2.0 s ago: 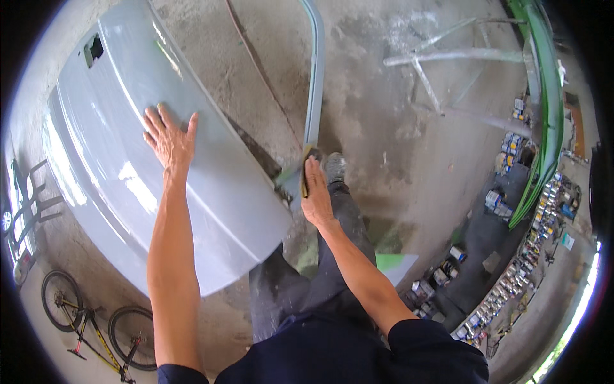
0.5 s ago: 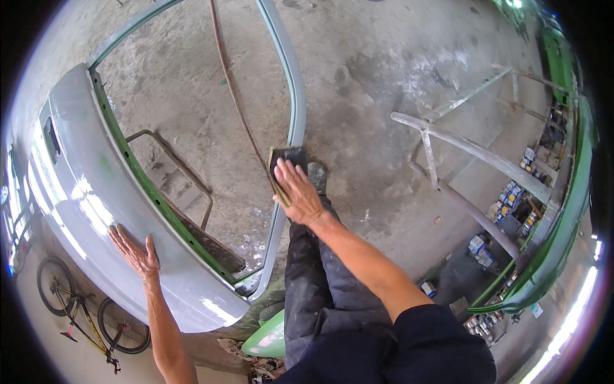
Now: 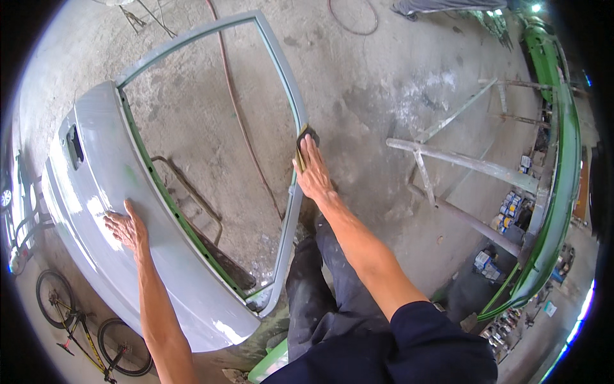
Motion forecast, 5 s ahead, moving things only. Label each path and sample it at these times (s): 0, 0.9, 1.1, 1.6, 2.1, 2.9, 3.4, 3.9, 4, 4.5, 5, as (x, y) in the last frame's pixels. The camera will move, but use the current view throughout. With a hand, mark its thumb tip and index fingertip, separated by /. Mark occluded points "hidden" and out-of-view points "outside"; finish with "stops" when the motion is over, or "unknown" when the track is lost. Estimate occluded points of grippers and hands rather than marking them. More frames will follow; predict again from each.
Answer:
folded black and yellow sandpaper: (306, 146) (259, 23) (290, 87) (271, 42) (253, 19) (203, 32) (149, 61) (148, 66) (184, 41) (164, 53) (264, 27)
left hand: (127, 202)/(105, 214) (129, 218)/(106, 221) unknown
right hand: (293, 162)/(303, 141) (253, 36)/(255, 20) (282, 100)/(284, 81) (265, 57)/(268, 41) (247, 26)/(250, 17) (196, 48)/(195, 36) (146, 76)/(144, 67) (144, 84)/(137, 74) (179, 59)/(176, 47) (155, 73)/(155, 56) (246, 35)/(255, 22)

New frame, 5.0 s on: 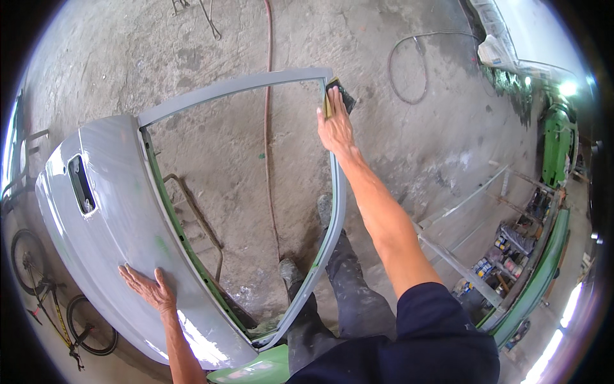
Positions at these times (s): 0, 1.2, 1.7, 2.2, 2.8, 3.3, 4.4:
folded black and yellow sandpaper: (338, 98) (265, 80) (292, 77) (243, 78) (167, 106) (328, 70) (338, 191)
right hand: (316, 100)/(329, 82) (238, 96)/(248, 79) (269, 82)/(286, 63) (219, 99)/(223, 73) (162, 131)/(152, 106) (312, 89)/(316, 71) (322, 203)/(332, 182)

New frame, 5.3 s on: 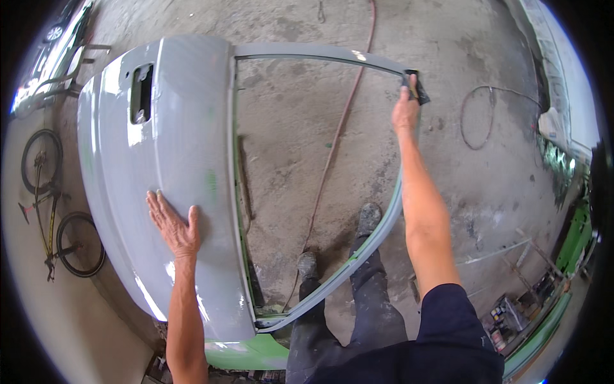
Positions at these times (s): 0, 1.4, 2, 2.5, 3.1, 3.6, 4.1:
folded black and yellow sandpaper: (414, 86) (234, 161) (337, 279) (391, 329) (386, 371) (390, 364) (246, 359)
left hand: (194, 206)/(157, 192) (201, 202)/(161, 190) (205, 221)/(176, 205) (241, 317)/(222, 306) (230, 355)/(213, 349) (210, 374)/(195, 372) (187, 361)/(176, 360)
right hand: (404, 86)/(411, 75) (212, 177)/(226, 142) (337, 287)/(336, 267) (396, 339)/(395, 323) (401, 381)/(395, 366) (404, 373)/(400, 361) (254, 370)/(249, 360)

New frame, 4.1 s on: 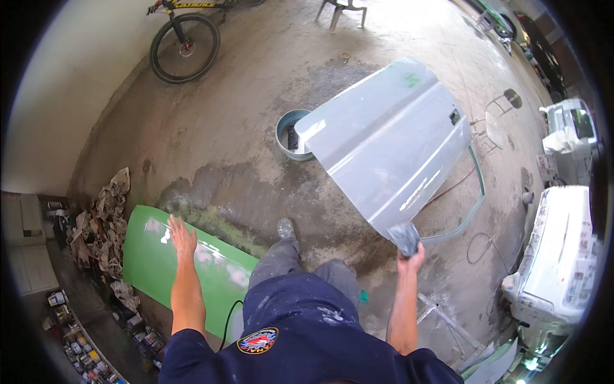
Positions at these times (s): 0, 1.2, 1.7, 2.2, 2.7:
folded black and yellow sandpaper: (404, 238) (284, 120) (304, 127) (305, 127) (304, 105)
dark rectangular sanding block: (293, 138) (293, 138) (293, 138) (291, 139) (289, 86)
left hand: (194, 231)/(178, 217) (276, 119)/(279, 118) (291, 126)/(300, 124) (294, 128)/(303, 123) (299, 105)/(303, 120)
right hand: (419, 242)/(415, 235) (283, 133)/(301, 128) (282, 147)/(289, 150) (281, 143)/(287, 149) (278, 99)/(289, 106)

